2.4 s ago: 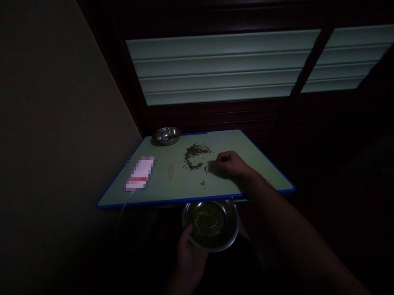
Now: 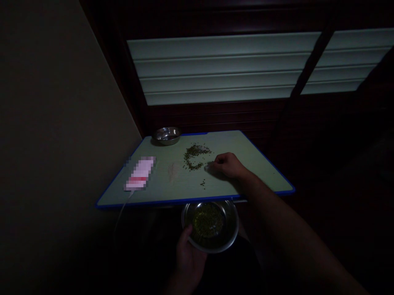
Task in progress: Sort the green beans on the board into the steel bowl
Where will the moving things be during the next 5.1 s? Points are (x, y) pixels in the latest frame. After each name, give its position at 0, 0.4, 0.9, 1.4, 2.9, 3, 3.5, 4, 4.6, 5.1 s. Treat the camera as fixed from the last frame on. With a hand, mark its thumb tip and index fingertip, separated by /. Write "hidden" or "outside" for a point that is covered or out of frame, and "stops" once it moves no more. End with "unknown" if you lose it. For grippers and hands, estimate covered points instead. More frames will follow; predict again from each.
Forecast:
clear plastic spoon: (209, 165) (211, 164) (209, 163) (208, 165) (205, 169) (205, 169) (202, 175) (199, 186) (198, 190) (217, 167)
right hand: (212, 166)/(216, 169) (214, 164)/(217, 167) (213, 163)/(214, 166) (212, 166)/(214, 169) (209, 170)/(213, 172) (208, 170)/(212, 172) (206, 178)/(205, 175) (205, 188)/(206, 186) (207, 189)/(209, 189) (222, 169)/(225, 171)

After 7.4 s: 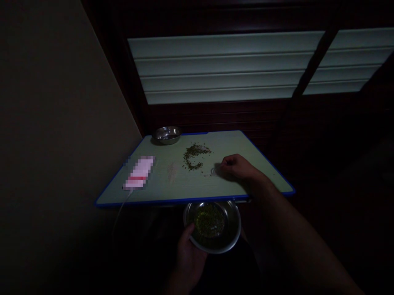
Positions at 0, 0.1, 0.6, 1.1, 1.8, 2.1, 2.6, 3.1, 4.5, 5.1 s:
clear plastic spoon: (216, 168) (215, 168) (215, 168) (213, 169) (210, 173) stops

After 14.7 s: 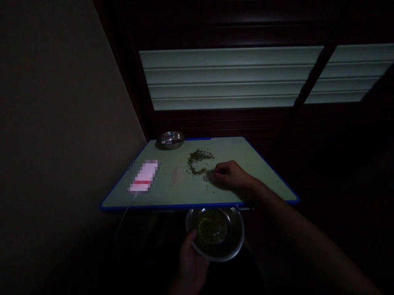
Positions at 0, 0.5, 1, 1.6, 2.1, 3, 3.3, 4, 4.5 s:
clear plastic spoon: (209, 174) (205, 173) (206, 175) (202, 175) (200, 180) (214, 167) (210, 174) (196, 197) (202, 177)
left hand: (196, 229)/(202, 219) (196, 229)/(202, 220) (195, 229)/(201, 219) (195, 228)/(200, 218) (195, 230)/(200, 218) (195, 228)/(200, 218) (195, 228)/(198, 216) stops
right hand: (213, 175)/(216, 178) (210, 174)/(213, 177) (210, 177)/(213, 179) (206, 175)/(207, 177) (206, 180)/(206, 181) (220, 167)/(224, 171) (213, 176)/(217, 178) (204, 198)/(204, 200) (207, 179)/(210, 182)

